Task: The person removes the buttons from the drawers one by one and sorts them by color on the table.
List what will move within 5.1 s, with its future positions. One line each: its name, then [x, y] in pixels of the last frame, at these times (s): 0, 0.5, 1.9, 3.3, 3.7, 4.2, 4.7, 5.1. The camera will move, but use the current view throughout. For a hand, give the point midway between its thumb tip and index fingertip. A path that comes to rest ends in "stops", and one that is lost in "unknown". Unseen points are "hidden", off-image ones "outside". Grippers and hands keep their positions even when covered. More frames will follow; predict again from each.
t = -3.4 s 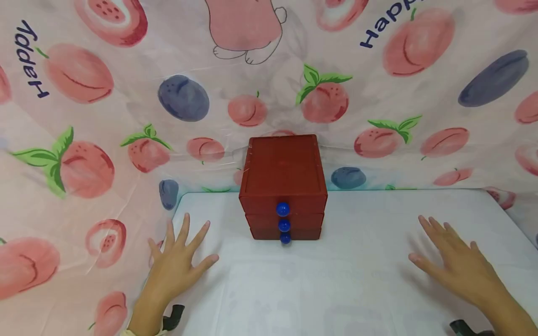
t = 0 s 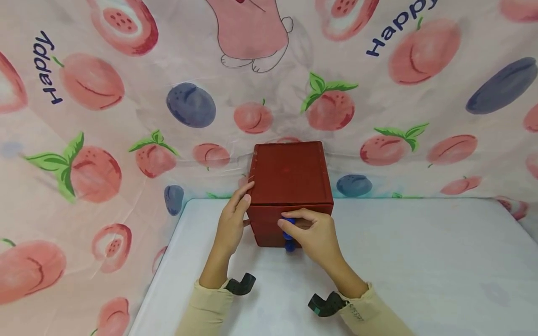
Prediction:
red drawer with blue knob: [290, 213] [289, 220] [285, 243] stops
blue button with white base: hidden [303, 219] [303, 219] [303, 227] stops
right hand: [281, 219] [281, 230] [295, 266] [303, 226] stops

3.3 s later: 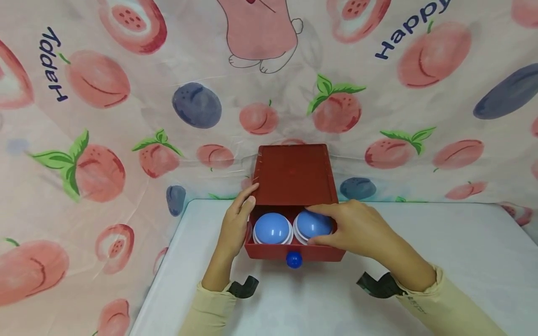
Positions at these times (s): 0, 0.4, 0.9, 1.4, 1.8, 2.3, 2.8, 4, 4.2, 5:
blue button with white base: [314, 227] [314, 227] [314, 227] [313, 227] [313, 229] [314, 227] [316, 224] [351, 212] [359, 205] [366, 210]
right hand: [310, 227] [311, 229] [312, 229] [312, 229] [312, 230] [312, 228] [313, 224] [354, 211] [363, 205] [367, 208]

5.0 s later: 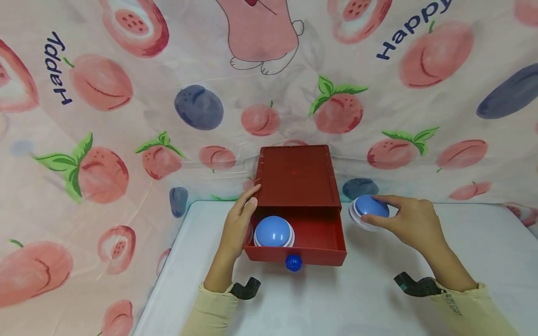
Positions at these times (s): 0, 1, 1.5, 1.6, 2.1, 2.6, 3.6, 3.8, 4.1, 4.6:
blue button with white base: [369, 211] [357, 228] stops
right hand: [370, 209] [355, 226] [353, 227] [353, 227] [353, 228] [353, 229] [355, 227] [357, 223] [356, 219] [352, 211]

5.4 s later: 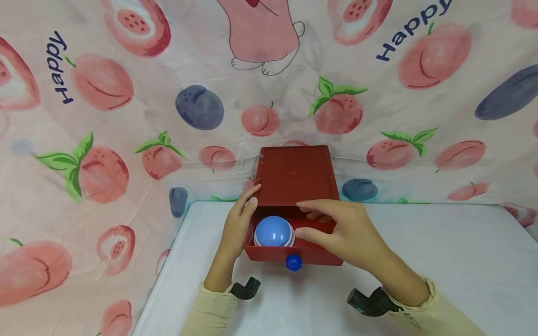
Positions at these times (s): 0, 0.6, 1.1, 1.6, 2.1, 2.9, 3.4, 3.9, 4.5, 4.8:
blue button with white base: [273, 232] [273, 232] [274, 232] [274, 232] [274, 231] [276, 231] [278, 230] [279, 227] [294, 219] [311, 211]
right hand: [298, 221] [271, 225] [266, 226] [270, 229] [273, 227] [274, 229] [275, 228] [277, 225] [293, 217] [312, 208]

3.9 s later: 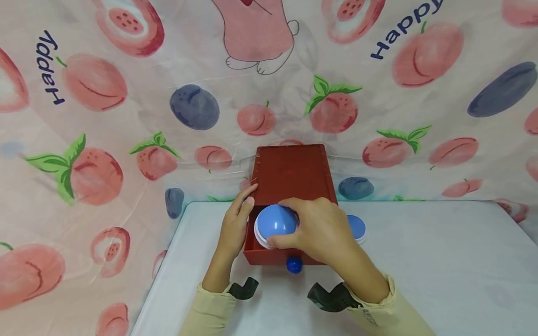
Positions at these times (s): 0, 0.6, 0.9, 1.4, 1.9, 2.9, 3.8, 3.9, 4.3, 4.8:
blue button with white base: [277, 226] [290, 218] [308, 209] [338, 197] [364, 191] [389, 209] [384, 228] stops
right hand: [274, 223] [291, 215] [309, 206] [339, 193] [364, 185] [390, 208] [385, 224] stops

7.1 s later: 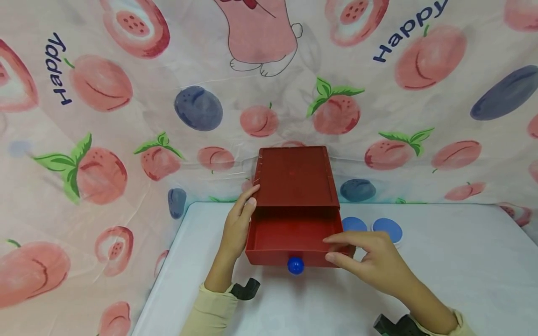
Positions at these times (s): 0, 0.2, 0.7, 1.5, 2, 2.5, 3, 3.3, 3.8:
red drawer with blue knob: [296, 242] [295, 241] [296, 239] [294, 226] [293, 224] [294, 223] [295, 222] [295, 222] [295, 217]
right hand: [327, 251] [325, 254] [325, 249] [321, 227] [319, 222] [319, 219] [292, 236] [290, 233] [290, 226]

